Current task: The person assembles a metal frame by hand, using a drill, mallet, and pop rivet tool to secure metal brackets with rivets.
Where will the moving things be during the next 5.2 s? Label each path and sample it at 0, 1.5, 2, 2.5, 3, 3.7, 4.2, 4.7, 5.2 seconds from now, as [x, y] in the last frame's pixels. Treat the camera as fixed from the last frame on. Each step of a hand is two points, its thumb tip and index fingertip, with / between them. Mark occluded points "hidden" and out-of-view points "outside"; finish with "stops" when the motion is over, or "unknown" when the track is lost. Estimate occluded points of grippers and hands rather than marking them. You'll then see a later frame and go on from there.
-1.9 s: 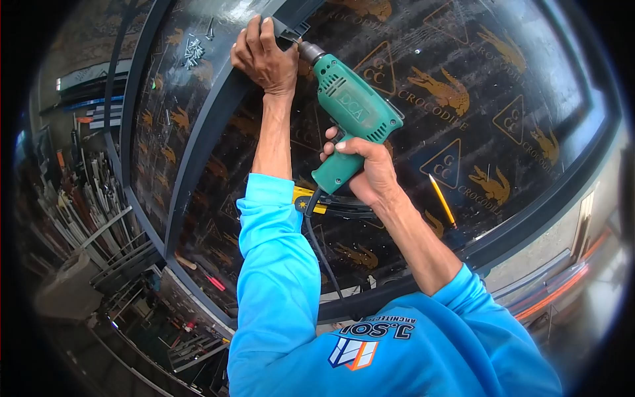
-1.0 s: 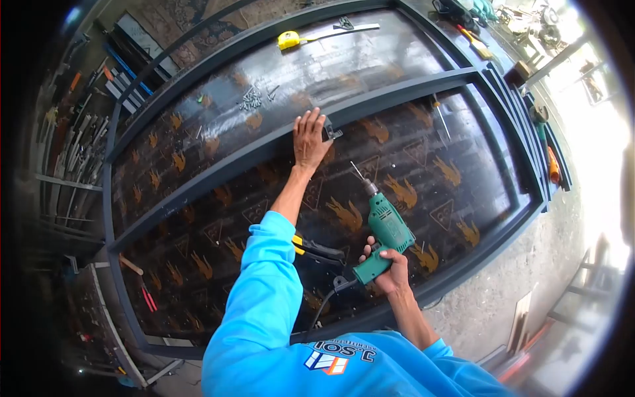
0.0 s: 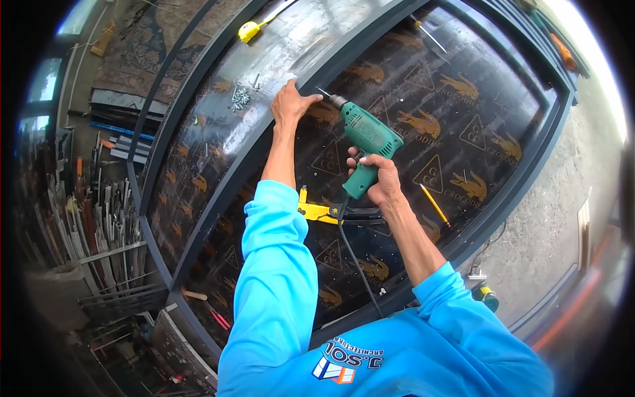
right hand: [364, 161]/[358, 145] [358, 155]/[355, 149] [355, 156]/[352, 151] [353, 153]/[349, 138] [355, 160]/[350, 145] [355, 148]/[351, 141] [357, 156]/[351, 140] stops

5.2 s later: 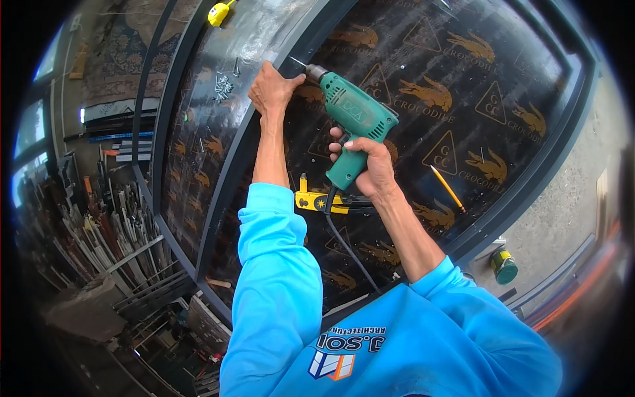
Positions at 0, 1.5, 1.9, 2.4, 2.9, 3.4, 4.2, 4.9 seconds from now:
green electric drill: [357, 110] [353, 108] [349, 107] [346, 114] [377, 141] [404, 142] [407, 149] [407, 149]
left hand: [301, 78]/[273, 73] [300, 81]/[273, 73] [299, 81]/[272, 72] [300, 80]/[272, 71] [298, 79]/[269, 64] [366, 292]/[352, 287] [351, 317]/[333, 312] [309, 336]/[307, 334]
right hand: [350, 145]/[341, 124] [344, 142]/[339, 129] [340, 144]/[334, 124] [336, 149]/[331, 136] [374, 173]/[361, 151] [413, 164]/[413, 155] [358, 209]/[339, 190] [230, 278]/[222, 274]

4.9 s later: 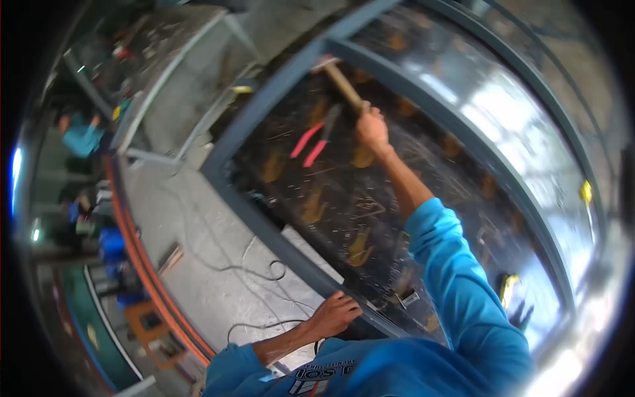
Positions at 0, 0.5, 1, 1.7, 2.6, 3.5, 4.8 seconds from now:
green electric drill: [516, 334] [516, 334] [516, 334] [516, 334] [516, 334] [517, 330] [190, 378]
wooden-handled mallet: [340, 82] [459, 218] [571, 323] [562, 350] [577, 230] stops
left hand: [349, 316]/[356, 315] [336, 296]/[347, 290] [440, 369]/[462, 357] [438, 361]/[448, 357] [442, 364]/[452, 358] [376, 382]/[381, 372] [220, 344]/[227, 344]
right hand: [359, 119]/[365, 104] [464, 270]/[467, 261] [549, 333]/[551, 336] [541, 356]/[542, 353] [571, 276]/[578, 274] [519, 323]/[514, 318] [237, 383]/[219, 366]

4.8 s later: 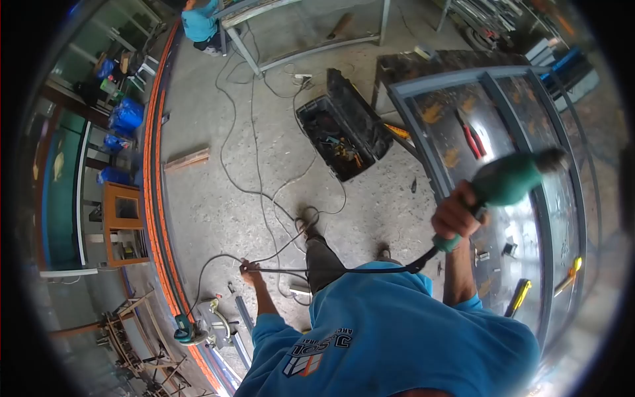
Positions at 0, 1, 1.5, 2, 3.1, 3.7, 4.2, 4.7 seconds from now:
green electric drill: [504, 182] outside outside outside [416, 17] [503, 60] [522, 93] [476, 60]
large dark grey metal frame: [536, 189] [536, 189] [536, 189] [536, 189] [536, 189] [536, 189] [546, 195] [542, 207]
left hand: [241, 257]/[246, 261] outside outside outside [455, 33]/[451, 34] [531, 60]/[526, 61] [545, 107]/[550, 113] [547, 116]/[551, 123]
right hand: [488, 222]/[473, 202] [320, 0]/outside outside outside [408, 10]/[408, 13] [495, 51]/[494, 53] [518, 83]/[515, 85] [468, 47]/[463, 50]

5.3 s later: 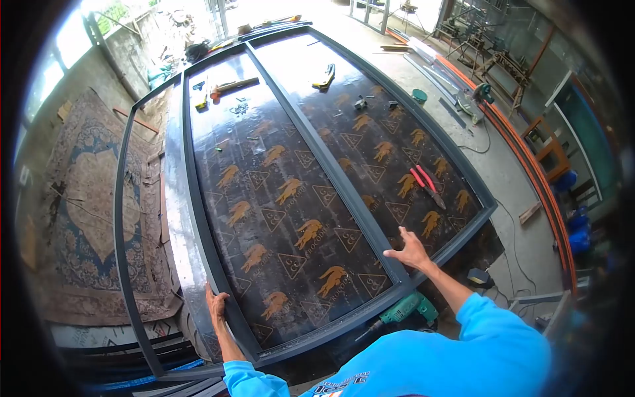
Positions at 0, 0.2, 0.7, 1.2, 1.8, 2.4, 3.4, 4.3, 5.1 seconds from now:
green electric drill: [407, 308] [407, 308] [407, 308] [407, 308] [407, 308] [407, 308] [407, 308] [399, 304] [510, 316]
large dark grey metal frame: [258, 179] [259, 182] [255, 182] [262, 182] [320, 170] [369, 156] [350, 149] [364, 168] [370, 135]
left hand: [224, 295]/[206, 281] [221, 297]/[210, 280] [207, 291]/[198, 274] [218, 305]/[207, 285] [283, 312]/[269, 287] [362, 255]/[343, 227] [367, 199]/[350, 183] [394, 256]/[371, 249] [402, 261]/[380, 253]
right hand: [386, 256]/[400, 228] [361, 230]/[375, 201] [353, 218]/[359, 205] [383, 221]/[383, 206] [456, 227]/[450, 210] [486, 188]/[479, 181] [454, 152]/[456, 153] [412, 309]/[415, 282] [509, 333]/[505, 323]

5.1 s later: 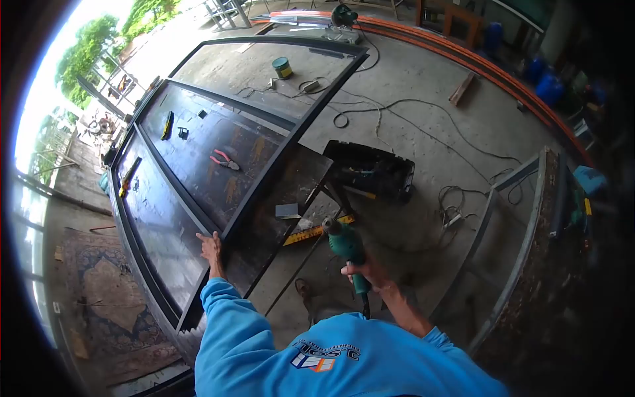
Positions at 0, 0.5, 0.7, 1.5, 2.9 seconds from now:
green electric drill: [346, 245] [496, 144] [489, 106] [397, 1] [287, 13]
left hand: [215, 231]/[199, 233] [258, 186]/[244, 189] [385, 162]/[385, 166] [425, 107]/[419, 111] [292, 10]/[279, 9]
right hand: [342, 274]/[343, 258] [485, 162]/[482, 166] [481, 118]/[481, 123] [410, 5]/[408, 9] [312, 38]/[309, 47]

